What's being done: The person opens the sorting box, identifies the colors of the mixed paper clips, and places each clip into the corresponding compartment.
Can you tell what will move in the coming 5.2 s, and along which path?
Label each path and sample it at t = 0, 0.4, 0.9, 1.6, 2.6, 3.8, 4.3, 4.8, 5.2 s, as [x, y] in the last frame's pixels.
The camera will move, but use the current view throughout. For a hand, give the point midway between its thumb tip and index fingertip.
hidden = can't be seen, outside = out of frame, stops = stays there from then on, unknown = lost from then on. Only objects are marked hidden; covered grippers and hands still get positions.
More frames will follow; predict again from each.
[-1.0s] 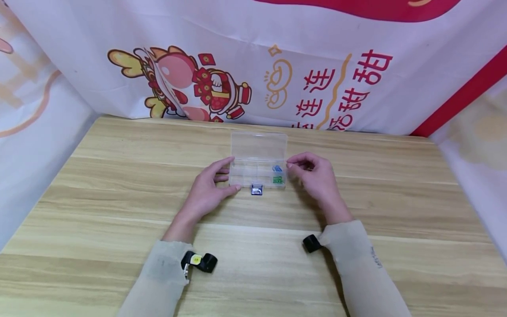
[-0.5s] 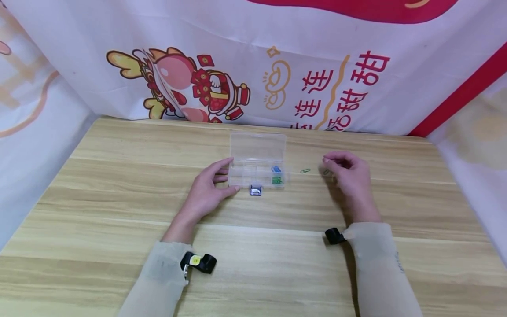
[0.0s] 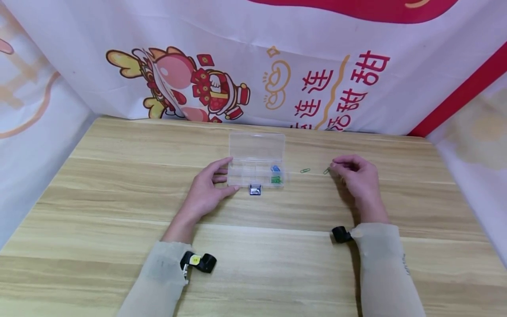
green paper clip: [327, 171] [327, 172] [325, 171] [326, 168] [320, 160] [279, 178] hidden hidden hidden
right hand: [328, 162] [324, 168] [324, 172] [326, 166] [320, 157] [280, 176] [288, 171] [318, 161] [319, 162]

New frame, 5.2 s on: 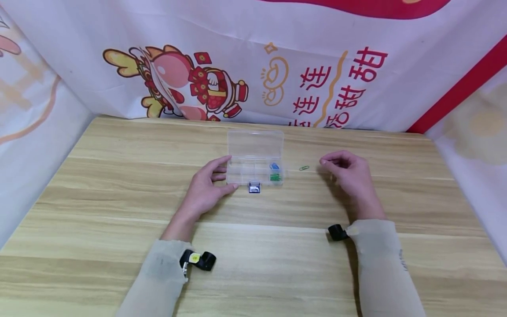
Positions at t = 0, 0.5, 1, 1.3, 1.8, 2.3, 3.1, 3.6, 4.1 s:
green paper clip: [304, 167] [304, 167] [303, 170] [302, 171] [303, 171] [306, 163] [302, 157] [281, 172] hidden
right hand: [317, 159] [304, 166] [303, 169] [304, 170] [305, 172] [306, 164] [302, 159] [282, 171] unknown

